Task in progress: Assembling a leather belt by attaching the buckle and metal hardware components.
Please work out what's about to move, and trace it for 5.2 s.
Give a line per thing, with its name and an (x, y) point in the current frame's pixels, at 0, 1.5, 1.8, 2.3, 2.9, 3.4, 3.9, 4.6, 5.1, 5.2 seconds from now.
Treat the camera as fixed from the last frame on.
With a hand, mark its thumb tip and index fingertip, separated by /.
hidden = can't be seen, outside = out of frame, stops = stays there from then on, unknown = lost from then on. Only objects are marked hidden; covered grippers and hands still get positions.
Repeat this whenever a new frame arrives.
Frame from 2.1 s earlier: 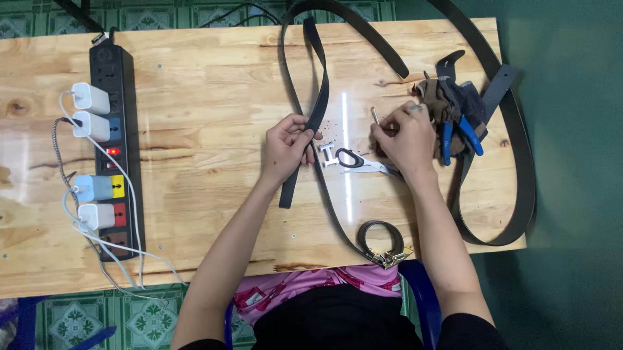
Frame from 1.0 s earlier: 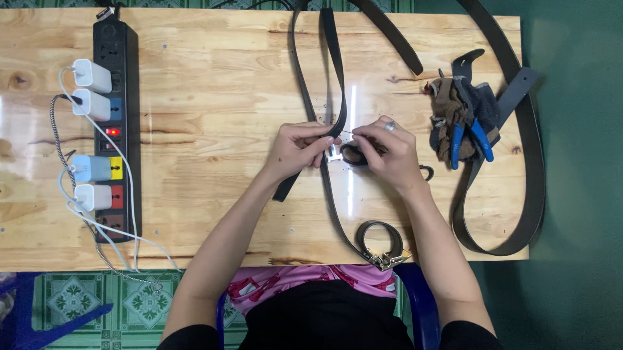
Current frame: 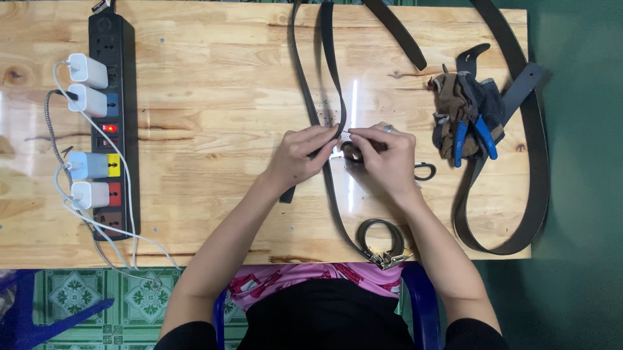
plain black leather strap: (343, 105) (346, 104) (341, 100) (343, 105) (348, 105) (320, 96) (321, 102) (314, 95) (309, 97) (304, 92)
square metal buckle with screw pin: (364, 139) (363, 148) (360, 153) (358, 159) (357, 142) (356, 125) (351, 132) (346, 131) (334, 129) (331, 129)
left hand: (333, 140)/(342, 126) (333, 133)/(341, 121) (328, 127)/(333, 114) (332, 131)/(339, 119) (335, 135)/(341, 124) (309, 122)/(315, 110) (313, 127)/(318, 113) (308, 123)/(312, 106) (307, 122)/(309, 104) (304, 122)/(305, 104)
right hand: (352, 134)/(348, 132) (350, 137)/(349, 132) (366, 130)/(348, 131) (350, 143)/(348, 145) (368, 133)/(369, 146) (372, 104)/(326, 130) (354, 108)/(334, 121) (332, 118)/(335, 128) (328, 122)/(336, 123) (320, 124)/(328, 122)

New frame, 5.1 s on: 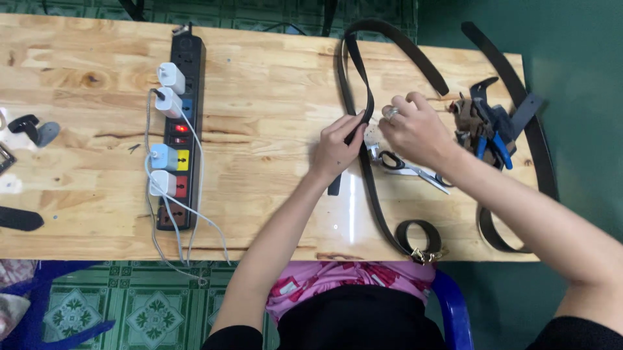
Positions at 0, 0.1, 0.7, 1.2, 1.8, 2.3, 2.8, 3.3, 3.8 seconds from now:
plain black leather strap: (370, 103) (368, 98) (367, 93) (366, 98) (364, 93) (368, 96) (379, 101) (382, 104) (387, 107)
square metal buckle with screw pin: (388, 131) (387, 130) (392, 134) (391, 133) (391, 133) (379, 123) (397, 128) (392, 154) (390, 143)
left hand: (366, 124)/(370, 109) (365, 124)/(368, 108) (361, 116)/(365, 104) (359, 120)/(363, 106) (359, 116)/(362, 103) (361, 117)/(365, 106) (365, 123)/(369, 116) (367, 123)/(373, 118) (372, 130)/(377, 125)
right hand: (385, 124)/(389, 126) (377, 126)/(384, 124) (374, 123)/(376, 132) (379, 125)/(380, 129) (372, 116)/(371, 126) (383, 125)/(376, 120) (385, 126)/(383, 126) (381, 137)/(378, 140) (401, 141)/(394, 134)

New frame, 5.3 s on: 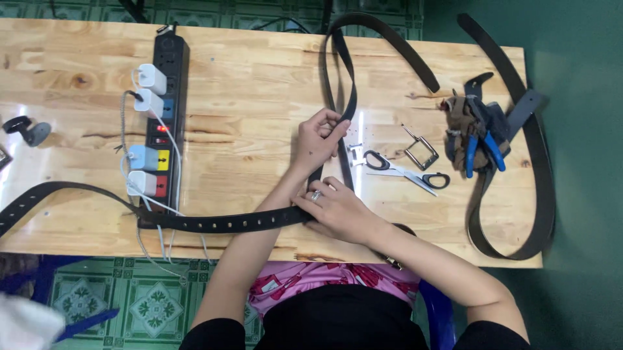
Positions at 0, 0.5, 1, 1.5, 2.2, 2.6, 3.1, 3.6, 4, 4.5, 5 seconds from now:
black belt with a row of holes: (185, 224) (236, 200) (313, 182) (318, 176) (326, 175) (327, 175) (326, 177) (323, 181) (325, 186) (280, 153) (243, 126)
right hand: (308, 222)/(296, 200) (379, 153)/(376, 135) (449, 118)/(443, 109) (465, 120)/(460, 101) (470, 109)/(475, 93) (467, 109)/(478, 95) (460, 109)/(479, 90) (459, 114)/(446, 116) (428, 103)/(427, 105) unknown

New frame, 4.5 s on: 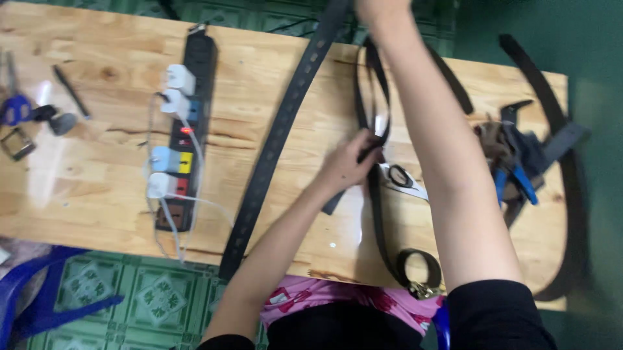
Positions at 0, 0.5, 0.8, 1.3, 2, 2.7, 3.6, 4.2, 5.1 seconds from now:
plain black leather strap: (386, 126) (386, 120) (385, 121) (390, 119) (383, 123) (435, 149) (443, 147) (439, 148) (412, 143)
black belt with a row of holes: (308, 170) (271, 137) (271, 137) (271, 137) (271, 137) hidden hidden hidden hidden
left hand: (379, 150)/(377, 144) (376, 144)/(373, 142) (375, 142)/(378, 135) (379, 142)/(382, 132) (374, 142)/(379, 130) (386, 181)/(398, 179) (383, 179)/(393, 183) (402, 214)/(409, 178) (403, 191)/(405, 175)

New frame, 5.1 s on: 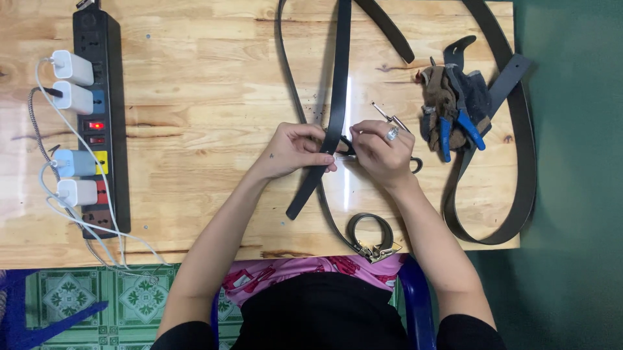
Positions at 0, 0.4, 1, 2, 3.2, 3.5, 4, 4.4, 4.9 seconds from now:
plain black leather strap: (337, 109) (312, 96) (306, 89) (320, 101) (324, 91) (305, 86) (292, 88) (285, 89) (284, 92)
blue-handled cutting pliers: (456, 123) (456, 123) (456, 123) (446, 126) (366, 136) (364, 134) (357, 131) (356, 133) (355, 137)
left hand: (335, 163)/(334, 145) (318, 129)/(312, 105) (306, 109)/(309, 96) (318, 133)/(319, 115) (335, 139)/(328, 119) (326, 126)/(323, 106) (328, 125)/(324, 106) (323, 125)/(321, 113) (328, 128)/(326, 115)
right hand: (353, 126)/(359, 144) (394, 122)/(400, 126) (380, 254)/(388, 220) (431, 144)/(451, 133) (361, 134)/(365, 108) (359, 136)/(370, 132) (353, 139)/(367, 140) (350, 142)/(364, 141) (346, 140)/(367, 148)

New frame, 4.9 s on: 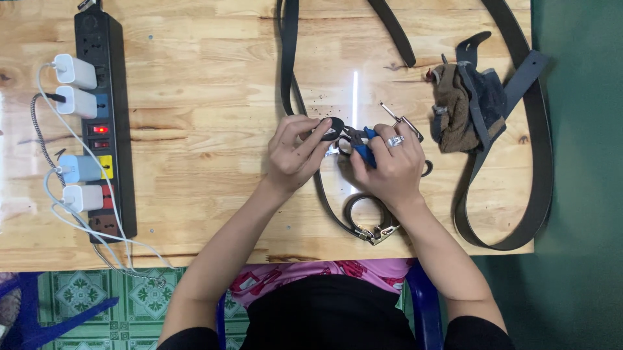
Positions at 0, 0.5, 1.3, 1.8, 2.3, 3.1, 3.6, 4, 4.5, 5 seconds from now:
plain black leather strap: (286, 95) (302, 96) (306, 93) (306, 94) (308, 91) (312, 93) (305, 86) stops
left hand: (332, 132)/(331, 120) (340, 140)/(336, 119) (337, 137)/(335, 115) (338, 140)/(340, 115) (334, 136)/(336, 109) (337, 140)/(343, 114) (330, 133)/(325, 121) (335, 134)/(332, 128) (333, 133)/(332, 129) (322, 135)/(321, 132)

